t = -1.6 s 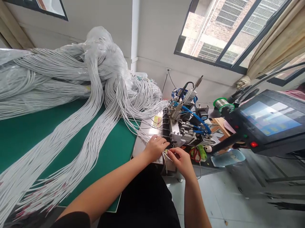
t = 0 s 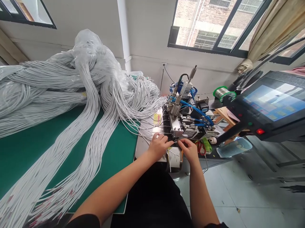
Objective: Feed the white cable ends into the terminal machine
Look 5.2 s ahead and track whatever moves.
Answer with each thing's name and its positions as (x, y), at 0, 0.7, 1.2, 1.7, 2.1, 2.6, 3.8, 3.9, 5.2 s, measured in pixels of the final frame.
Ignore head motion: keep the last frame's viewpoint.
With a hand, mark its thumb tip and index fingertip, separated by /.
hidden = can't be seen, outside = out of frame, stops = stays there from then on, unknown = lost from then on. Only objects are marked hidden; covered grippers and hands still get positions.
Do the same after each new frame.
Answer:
right hand: (178, 141)/(179, 144) (178, 141)/(179, 146) (182, 143)/(181, 148) (176, 157)/(176, 158) (183, 143)/(182, 145) (182, 141)/(181, 144) (178, 142)/(179, 146) (178, 142)/(179, 146) (176, 148)/(176, 151)

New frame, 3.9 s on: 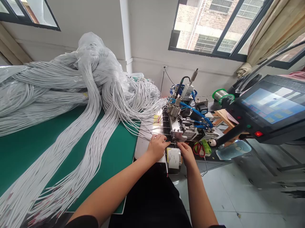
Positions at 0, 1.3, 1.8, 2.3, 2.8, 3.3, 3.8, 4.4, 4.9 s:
right hand: (178, 143)/(178, 148) (176, 149)/(175, 152) (182, 145)/(182, 147) (182, 144)/(181, 144) (180, 143)/(179, 145) (181, 143)/(180, 146) (182, 138)/(180, 143) (178, 142)/(178, 146) (177, 143)/(178, 147)

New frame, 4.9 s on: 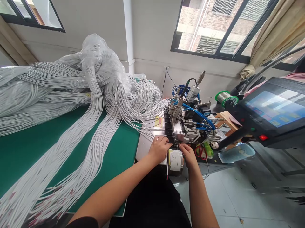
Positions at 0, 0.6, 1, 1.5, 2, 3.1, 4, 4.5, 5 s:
small bunch of white cables: (169, 147) (168, 151) (168, 153) (169, 150) (170, 148) (168, 147) (167, 149) (167, 154) (175, 150)
left hand: (169, 147)/(172, 144) (169, 148)/(174, 144) (168, 151)/(173, 143) (172, 147)/(174, 142) (170, 146)/(173, 146) (169, 147)/(175, 145) (166, 147)/(170, 145) (167, 149)/(172, 145) (176, 153)/(177, 147)
right hand: (179, 145)/(180, 149) (175, 156)/(175, 157) (169, 156)/(168, 155) (180, 147)/(180, 149) (185, 147)/(184, 147) (179, 145)/(181, 149) (184, 145)/(184, 151) (169, 165)/(164, 159) (184, 148)/(183, 146)

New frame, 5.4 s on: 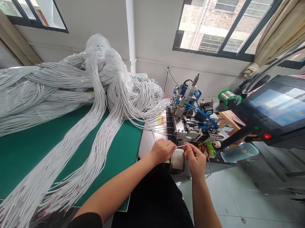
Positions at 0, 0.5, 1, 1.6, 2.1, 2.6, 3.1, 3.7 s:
small bunch of white cables: (178, 147) (178, 147) (177, 145) (175, 144) (175, 144) (166, 142) (160, 139) (160, 138)
left hand: (176, 148)/(173, 148) (176, 147)/(173, 148) (173, 147)/(177, 145) (170, 145)/(175, 143) (170, 146)/(175, 143) (169, 146)/(172, 143) (167, 144)/(170, 139) (166, 143)/(168, 136)
right hand: (188, 146)/(185, 144) (188, 146)/(184, 144) (183, 145)/(182, 146) (181, 143)/(182, 147) (181, 143)/(184, 149) (181, 143)/(183, 149) (192, 146)/(191, 151) (169, 151)/(167, 154)

